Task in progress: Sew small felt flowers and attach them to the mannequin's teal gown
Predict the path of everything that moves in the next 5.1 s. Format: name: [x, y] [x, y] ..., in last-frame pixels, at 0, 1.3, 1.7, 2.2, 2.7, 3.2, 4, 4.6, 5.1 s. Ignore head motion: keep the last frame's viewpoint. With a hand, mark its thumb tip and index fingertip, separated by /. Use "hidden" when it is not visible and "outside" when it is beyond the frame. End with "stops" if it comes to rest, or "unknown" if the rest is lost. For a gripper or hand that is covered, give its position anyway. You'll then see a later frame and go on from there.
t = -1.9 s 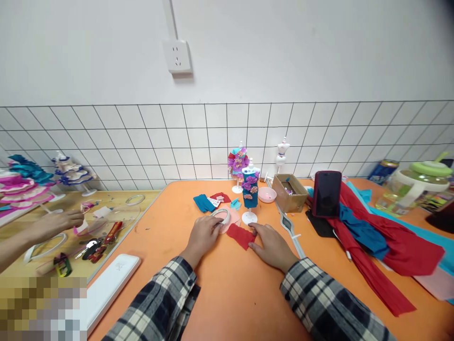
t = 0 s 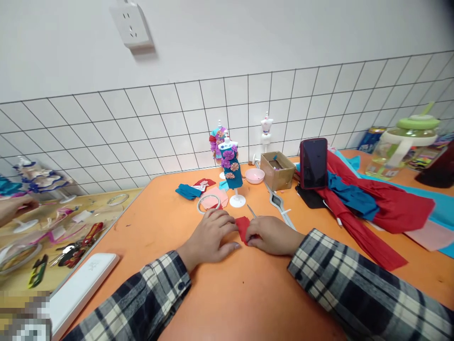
left hand: [240, 249]/[241, 235] [240, 239]/[244, 240] [244, 241]/[243, 241] [242, 239]/[241, 240] [241, 237]/[243, 241] stops

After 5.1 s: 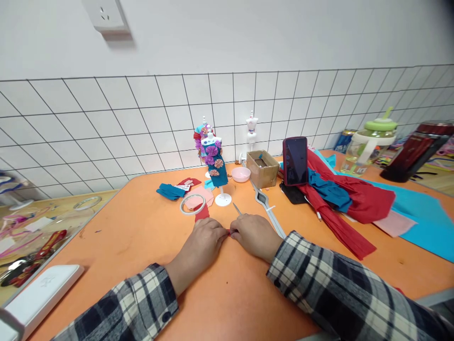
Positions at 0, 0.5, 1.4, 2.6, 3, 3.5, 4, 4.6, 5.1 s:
red felt piece for a flower: [228, 232] [230, 232] [228, 232] [227, 226] [226, 220] [229, 221] [233, 224] [232, 224] [235, 231]
left hand: [227, 234]/[230, 237] [226, 234]/[229, 236] [226, 237]/[229, 238] [219, 232]/[221, 235] [219, 227]/[221, 231] [223, 228]/[224, 231] [226, 231]/[229, 232] [225, 229]/[228, 232] [224, 231]/[229, 236]
right hand: [234, 233]/[235, 235] [233, 234]/[233, 232] [230, 235]/[229, 236] [272, 204]/[272, 207] [254, 207]/[253, 210] [229, 231]/[233, 233] [229, 231]/[231, 234] [228, 229]/[232, 234] [230, 235]/[230, 233]

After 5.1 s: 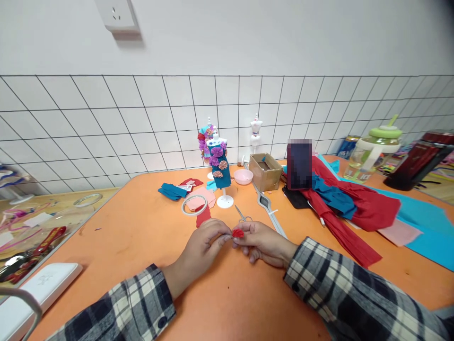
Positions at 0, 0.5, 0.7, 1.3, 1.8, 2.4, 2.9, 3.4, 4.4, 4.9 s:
red felt piece for a flower: [238, 234] [246, 258] [246, 257] [243, 249] [237, 242] [234, 238] hidden hidden hidden hidden
left hand: [227, 234]/[232, 240] [228, 250]/[239, 254] [227, 248]/[239, 252] [227, 243]/[236, 247] [231, 242]/[235, 244] [229, 239]/[232, 242] [232, 244]/[234, 244] [232, 243]/[234, 244] [232, 239]/[234, 243] [236, 245]/[233, 248]
right hand: [233, 239]/[232, 237] [240, 246]/[238, 247] [239, 246]/[238, 245] [241, 241]/[239, 243] [240, 241]/[238, 240] [239, 240]/[238, 239] [238, 241]/[240, 231] [235, 240]/[236, 240] [238, 240]/[235, 239] [239, 243]/[234, 246]

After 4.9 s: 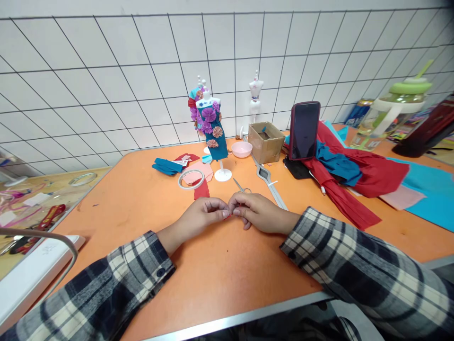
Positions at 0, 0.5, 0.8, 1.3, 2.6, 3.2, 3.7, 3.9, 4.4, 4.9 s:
red felt piece for a flower: hidden hidden hidden [237, 204] [235, 198] [229, 195] [224, 193] [219, 189] [215, 187] [213, 185]
small metal scissors: [240, 188] [240, 188] [240, 188] [240, 188] [240, 188] [240, 188] [238, 186] [237, 186] [235, 185] [219, 202]
left hand: [232, 214]/[230, 217] [231, 215]/[229, 219] [231, 216]/[228, 219] [231, 210]/[230, 214] [230, 203]/[229, 209] [227, 204]/[230, 205] [219, 193]/[222, 200] [215, 190]/[220, 197] [209, 187]/[213, 193] [209, 186]/[212, 192]
right hand: [235, 212]/[231, 214] [233, 213]/[229, 214] [234, 213]/[227, 216] [234, 208]/[227, 204] [236, 206]/[230, 195] [235, 206]/[227, 204] [243, 194]/[246, 195] [243, 189]/[243, 190] [244, 197]/[239, 195] [214, 220]/[223, 216]

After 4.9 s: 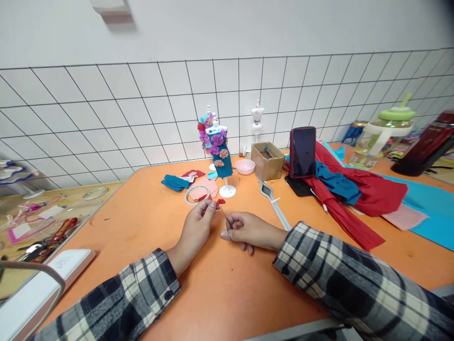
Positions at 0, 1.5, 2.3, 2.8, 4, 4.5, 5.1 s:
red felt piece for a flower: [220, 202] [222, 206] [222, 206] [222, 206] [236, 204] [237, 199] [232, 213]
small metal scissors: [228, 220] [229, 220] [230, 220] [231, 220] [248, 221] [248, 221] hidden
left hand: [216, 202]/[219, 208] [220, 208]/[222, 214] [220, 209]/[221, 213] [220, 210]/[221, 214] [225, 220]/[235, 199] [233, 224]/[233, 196] [227, 212]/[228, 213]
right hand: [221, 236]/[229, 233] [219, 228]/[231, 235] [221, 227]/[228, 236] [221, 229]/[229, 236] [238, 205]/[241, 203] [234, 205]/[235, 203] [231, 218]/[228, 209]

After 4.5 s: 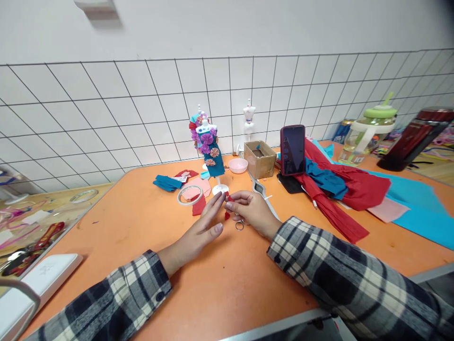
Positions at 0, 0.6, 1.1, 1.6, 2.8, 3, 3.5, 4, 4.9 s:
red felt piece for a flower: [228, 198] [223, 211] [223, 215] [220, 213] [207, 202] [211, 204] [219, 209] [218, 208] [216, 212]
small metal scissors: [238, 221] hidden hidden hidden [232, 204] [228, 214] [224, 220] stops
left hand: [223, 223]/[224, 195] [218, 211]/[219, 212] [221, 219]/[222, 209] [216, 213]/[217, 216] [208, 204]/[209, 207] [211, 205]/[212, 208] [217, 212]/[217, 214] [218, 211]/[218, 215] [218, 214]/[217, 219]
right hand: [225, 204]/[227, 202] [222, 217]/[219, 209] [227, 215]/[221, 217] [227, 214]/[231, 209] [235, 216]/[233, 212] [222, 230]/[230, 220] [217, 238]/[229, 230] [221, 234]/[232, 230] [222, 237]/[227, 233]

